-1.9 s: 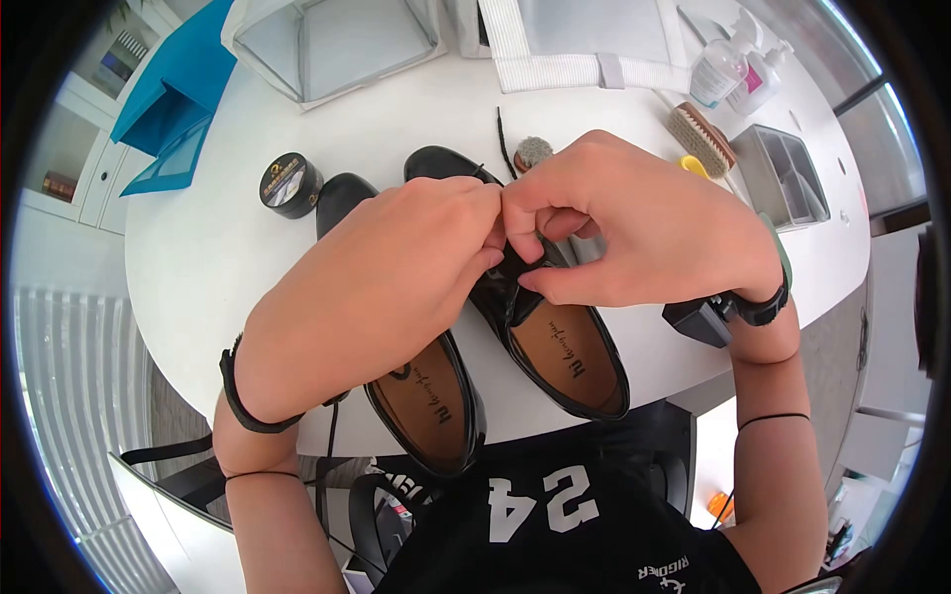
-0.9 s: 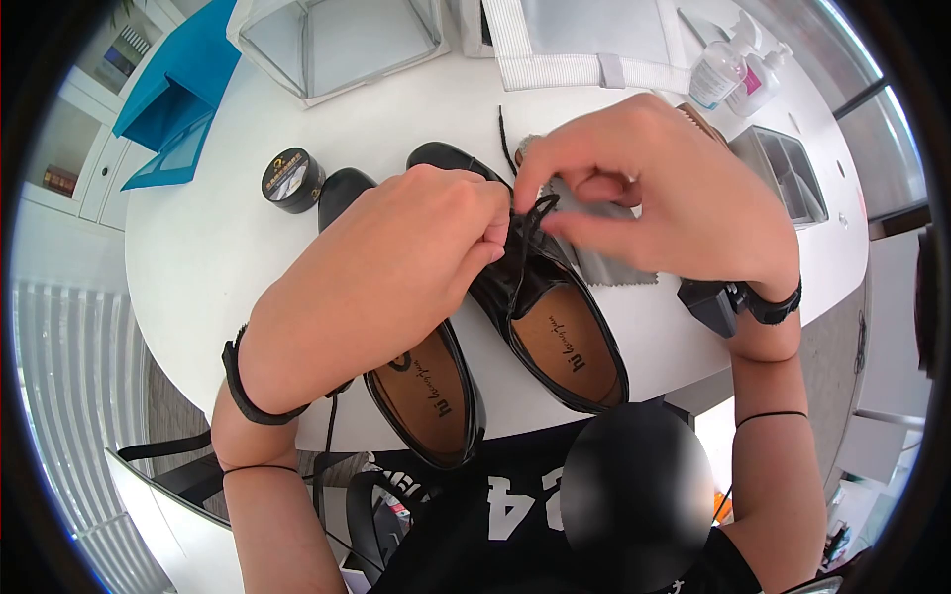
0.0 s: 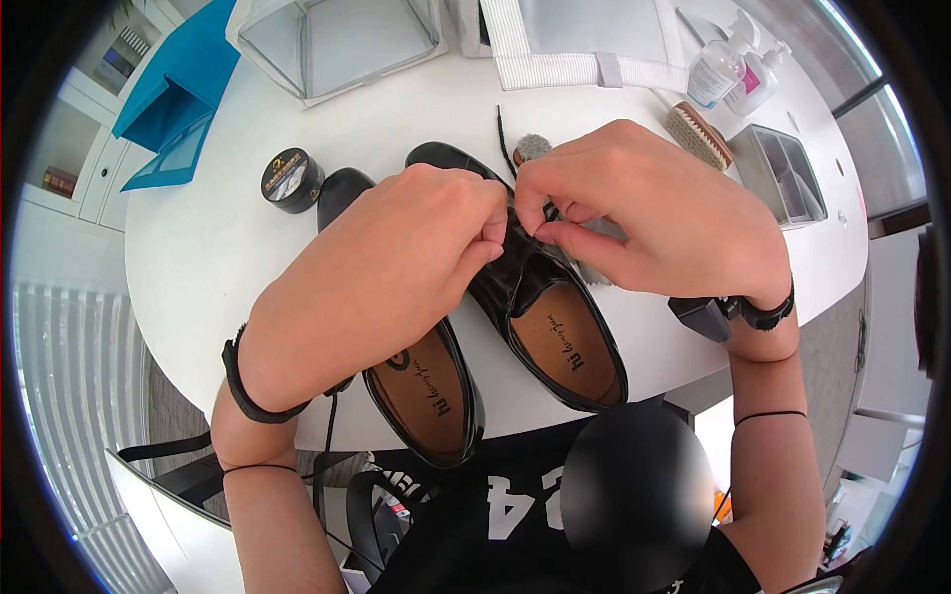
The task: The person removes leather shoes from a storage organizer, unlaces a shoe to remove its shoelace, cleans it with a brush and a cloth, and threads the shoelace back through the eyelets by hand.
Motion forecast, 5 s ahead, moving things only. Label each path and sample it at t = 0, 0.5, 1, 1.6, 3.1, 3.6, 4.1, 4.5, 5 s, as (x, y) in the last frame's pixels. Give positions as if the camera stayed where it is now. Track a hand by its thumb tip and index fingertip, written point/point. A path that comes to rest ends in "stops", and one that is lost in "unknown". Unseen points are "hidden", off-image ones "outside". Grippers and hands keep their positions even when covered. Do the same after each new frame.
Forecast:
black shoelace: (541, 226) (534, 219) (534, 219) (536, 219) (513, 242) (517, 249) (512, 252) (513, 243) (516, 144)
left hand: (483, 245)/(480, 229) (485, 243)/(477, 232) (485, 245)/(475, 234) (484, 244)/(475, 233) (486, 247)/(476, 232) (779, 556)/(776, 532) (778, 559)/(799, 518) (773, 564)/(803, 529) (573, 324)/(546, 308)
right hand: (560, 227)/(556, 219) (572, 200)/(568, 189) (569, 199)/(568, 188) (576, 196)/(576, 188) (551, 255)/(536, 239) (551, 258)/(553, 249) (551, 257)/(546, 248) (549, 256)/(545, 247) (553, 262)/(557, 250)

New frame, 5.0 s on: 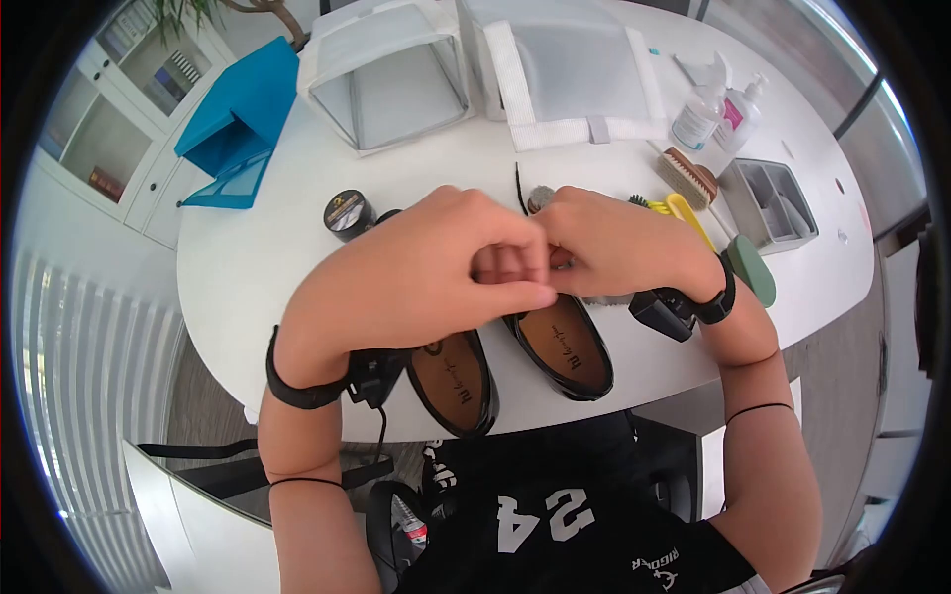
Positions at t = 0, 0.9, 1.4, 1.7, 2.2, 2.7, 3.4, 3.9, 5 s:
black shoelace: (520, 193) (523, 277) (523, 275) (519, 269) (535, 236) (541, 227) (520, 250) (520, 261) (524, 266)
left hand: (549, 302)/(533, 295) (509, 285)/(509, 270) (511, 284)/(509, 270) (494, 278)/(495, 265) (498, 280)/(500, 267) (493, 281)/(494, 272) (479, 259)/(483, 248) (490, 270)/(488, 258) (500, 275)/(492, 264)
right hand: (548, 277)/(551, 269) (537, 277)/(525, 264) (541, 274)/(540, 267) (545, 274)/(547, 266) (572, 213)/(580, 200) (600, 147)/(607, 142) (556, 238)/(550, 237) (554, 248)/(550, 244) (550, 256)/(553, 250)

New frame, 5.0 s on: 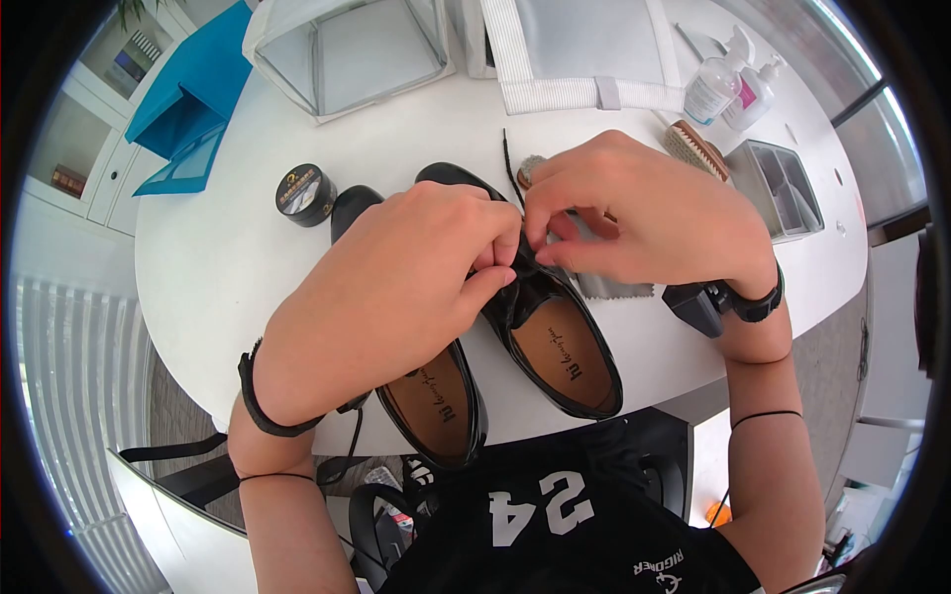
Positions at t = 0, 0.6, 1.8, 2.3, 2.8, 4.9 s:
left hand: (492, 275)/(482, 261) (493, 288)/(480, 269) (517, 305)/(493, 270) stops
right hand: (558, 251)/(560, 243) (552, 281)/(559, 257) unknown

